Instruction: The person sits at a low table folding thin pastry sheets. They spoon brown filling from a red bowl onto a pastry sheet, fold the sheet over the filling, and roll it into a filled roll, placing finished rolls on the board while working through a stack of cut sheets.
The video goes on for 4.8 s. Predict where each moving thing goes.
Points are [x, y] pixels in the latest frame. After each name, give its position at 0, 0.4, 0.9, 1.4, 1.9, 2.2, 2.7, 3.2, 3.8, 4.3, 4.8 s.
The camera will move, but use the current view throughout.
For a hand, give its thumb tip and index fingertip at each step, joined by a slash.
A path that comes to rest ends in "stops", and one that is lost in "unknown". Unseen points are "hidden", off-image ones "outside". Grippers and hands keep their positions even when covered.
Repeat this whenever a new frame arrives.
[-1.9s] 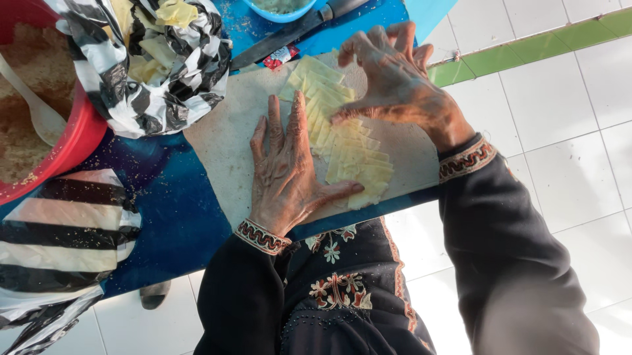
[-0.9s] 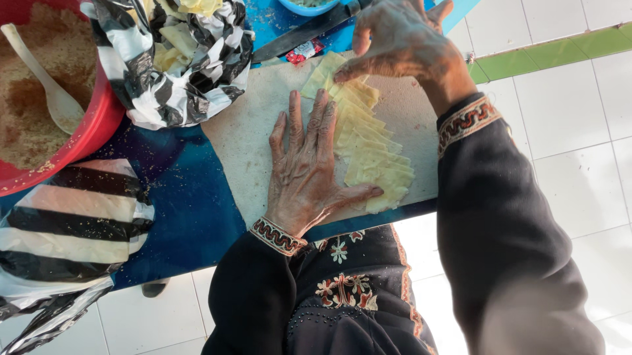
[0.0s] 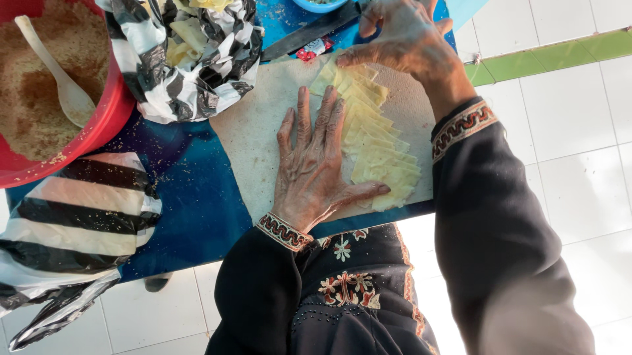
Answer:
small red sachet: [314, 48] [314, 48] [314, 48] [314, 48] [314, 48] [314, 48] [314, 48] [314, 48] [317, 46] [305, 52] [268, 13]
left hand: [388, 194]/[338, 101] [387, 192]/[337, 98] [386, 192]/[336, 97] [385, 191]/[332, 94] [383, 190]/[332, 92] [385, 189]/[332, 93] [383, 189]/[331, 92] [372, 192]/[326, 90] [305, 57]/[307, 39] [287, 57]/[292, 42] [237, 31]/outside
right hand: [344, 67]/[366, 39] [374, 68]/[383, 53] [370, 144]/[378, 91] [386, 124]/[393, 96] [390, 124]/[394, 107] [358, 141]/[366, 113] [380, 84]/[395, 59] [413, 89]/[421, 84] [400, 96]/[412, 85] [401, 101]/[409, 88] [400, 106]/[409, 89]

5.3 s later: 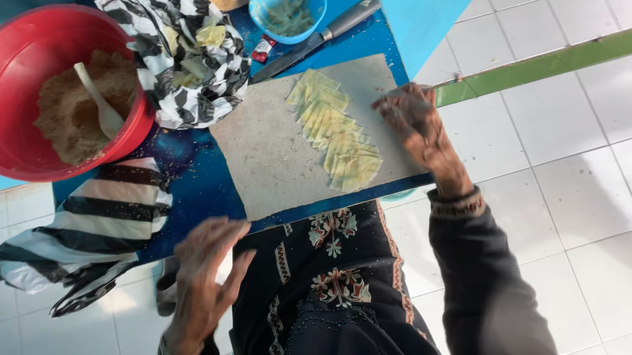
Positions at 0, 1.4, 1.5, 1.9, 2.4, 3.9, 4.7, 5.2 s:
white plastic spoon: [102, 105] [102, 105] [102, 105] [102, 105] [102, 105] [102, 105] [156, 102] [106, 101]
thin yellow pastry sheet: hidden [334, 135] [289, 158] [297, 177] stops
left hand: [251, 253]/[244, 225] [319, 198]/[289, 162] [293, 196]/[266, 165] [285, 199]/[285, 193] [287, 204]/[277, 184] [300, 200]/[287, 174] [263, 162]/[244, 140] [261, 161]/[245, 139]
right hand: [384, 121]/[382, 120] [330, 143]/[330, 133] [300, 172]/[298, 161] [332, 194]/[317, 181] [434, 227]/[414, 175] [391, 179]/[399, 158] [118, 72]/[123, 66] [102, 83]/[109, 81]

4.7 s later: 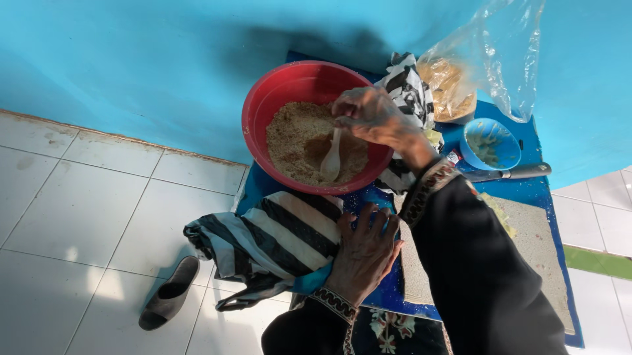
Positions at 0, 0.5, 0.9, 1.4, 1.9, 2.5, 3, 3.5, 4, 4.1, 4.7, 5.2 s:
white plastic spoon: [334, 151] [329, 141] [336, 143] [364, 153] [470, 258] [466, 283] [465, 286] [475, 277] [369, 166] [338, 178] [345, 163] [345, 163]
left hand: [401, 243]/[394, 217] [394, 240]/[389, 215] [391, 241]/[388, 219] [391, 236]/[388, 214] [389, 248]/[389, 228] [421, 289]/[416, 269] [422, 290]/[419, 272] [423, 289]/[421, 271] [421, 283]/[421, 269] [414, 282]/[416, 270] [418, 283]/[415, 276] [424, 281]/[427, 274]
right hand: [328, 119]/[331, 116] [344, 130]/[345, 131] [360, 123]/[352, 128] [400, 135]/[391, 136] [521, 263]/[508, 256] [502, 300]/[499, 290] [500, 315]/[498, 306] [513, 305]/[513, 298] [391, 195]/[393, 169] [361, 202]/[357, 175] [452, 292]/[464, 289] [444, 296]/[447, 285]

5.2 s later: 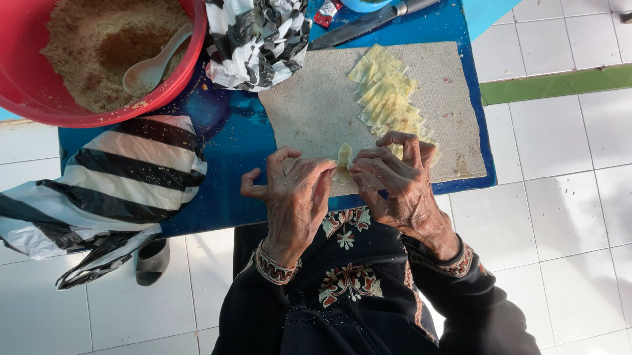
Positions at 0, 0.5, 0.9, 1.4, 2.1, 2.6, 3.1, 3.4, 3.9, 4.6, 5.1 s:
thin yellow pastry sheet: [343, 165] [343, 163] [343, 163] [342, 161] [342, 159] [342, 162] [342, 154] [343, 160] [342, 157] [339, 153] [337, 134]
left hand: [332, 173]/[332, 165] [335, 176]/[333, 162] [333, 185]/[334, 175] [331, 188]/[333, 179] [337, 186]/[329, 173] [336, 173]/[334, 166] [333, 172]/[336, 165] [336, 171]/[336, 166] [334, 170]/[336, 161] [331, 163]/[335, 150] [322, 161]/[336, 139]
right hand: [358, 181]/[355, 170] [356, 178]/[356, 165] [354, 187]/[350, 167] [350, 186]/[348, 165] [347, 184]/[348, 162] [345, 170]/[350, 160] [347, 176]/[348, 158] [346, 171]/[348, 157] [340, 173]/[350, 152] [361, 161]/[349, 149] [342, 160]/[345, 129]

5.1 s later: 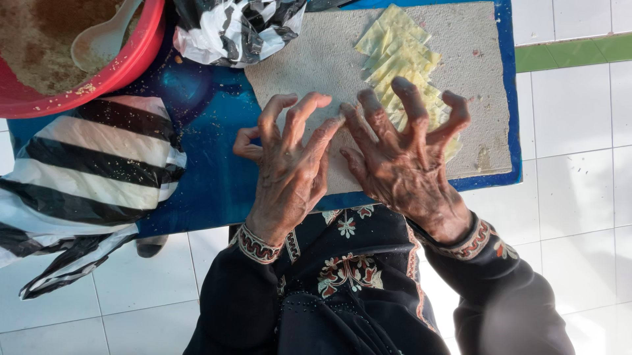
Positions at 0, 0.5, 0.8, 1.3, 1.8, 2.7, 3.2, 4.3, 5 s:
white plastic spoon: [109, 35] [109, 35] [109, 35] [109, 35] [109, 35] [109, 35] [127, 24] [140, 21] [139, 20]
thin yellow pastry sheet: [341, 118] [353, 115] [311, 101] stops
thin yellow pastry sheet: hidden hidden [411, 156] [411, 156] [445, 118] [347, 145] hidden hidden hidden
left hand: [322, 147]/[339, 123] [339, 124]/[336, 115] [292, 125]/[289, 99] [376, 165]/[397, 133] [380, 170]/[395, 153] [326, 170]/[325, 166] [335, 163]/[330, 147] [350, 184]/[349, 148] [344, 175]/[343, 141]
right hand: [345, 147]/[350, 111] [421, 144]/[419, 117] [429, 165]/[432, 157] [404, 182]/[415, 160] [466, 118]/[465, 112] [349, 175]/[351, 154] [176, 17]/outside [166, 8]/outside [168, 0]/[174, 7]

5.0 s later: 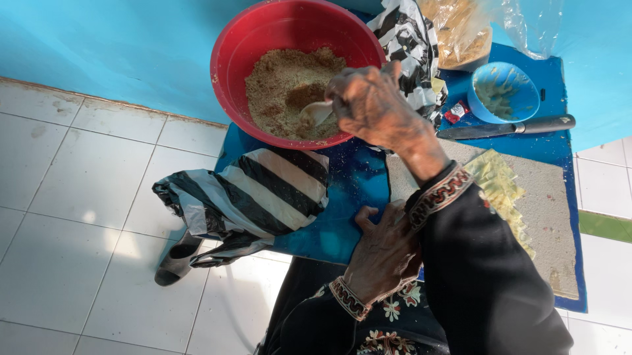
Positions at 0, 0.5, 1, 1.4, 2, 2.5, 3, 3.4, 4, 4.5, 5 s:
white plastic spoon: [323, 109] [394, 128] [455, 230] [458, 231] [454, 230] [447, 237] [452, 197] [313, 130] [329, 119] stops
thin yellow pastry sheet: hidden [444, 236] [444, 236] [444, 236] [444, 236] [444, 236] [444, 236] [437, 235] [429, 234] stops
left hand: [419, 258]/[428, 230] [417, 246]/[419, 232] [413, 250]/[412, 231] [405, 242]/[406, 231] [405, 251]/[403, 233] [408, 250]/[404, 232] [414, 250]/[413, 232] [404, 252]/[406, 228] [402, 245]/[404, 235] [400, 245]/[406, 239] [415, 249]/[416, 237]
right hand: [338, 103]/[340, 107] [422, 119]/[412, 119] [470, 234]/[469, 225] [481, 243]/[479, 227] [485, 247]/[478, 234] [476, 251]/[467, 238] [495, 214]/[491, 205] [353, 140]/[331, 111] [457, 241]/[465, 233] [437, 243]/[446, 232] [435, 247]/[444, 237]

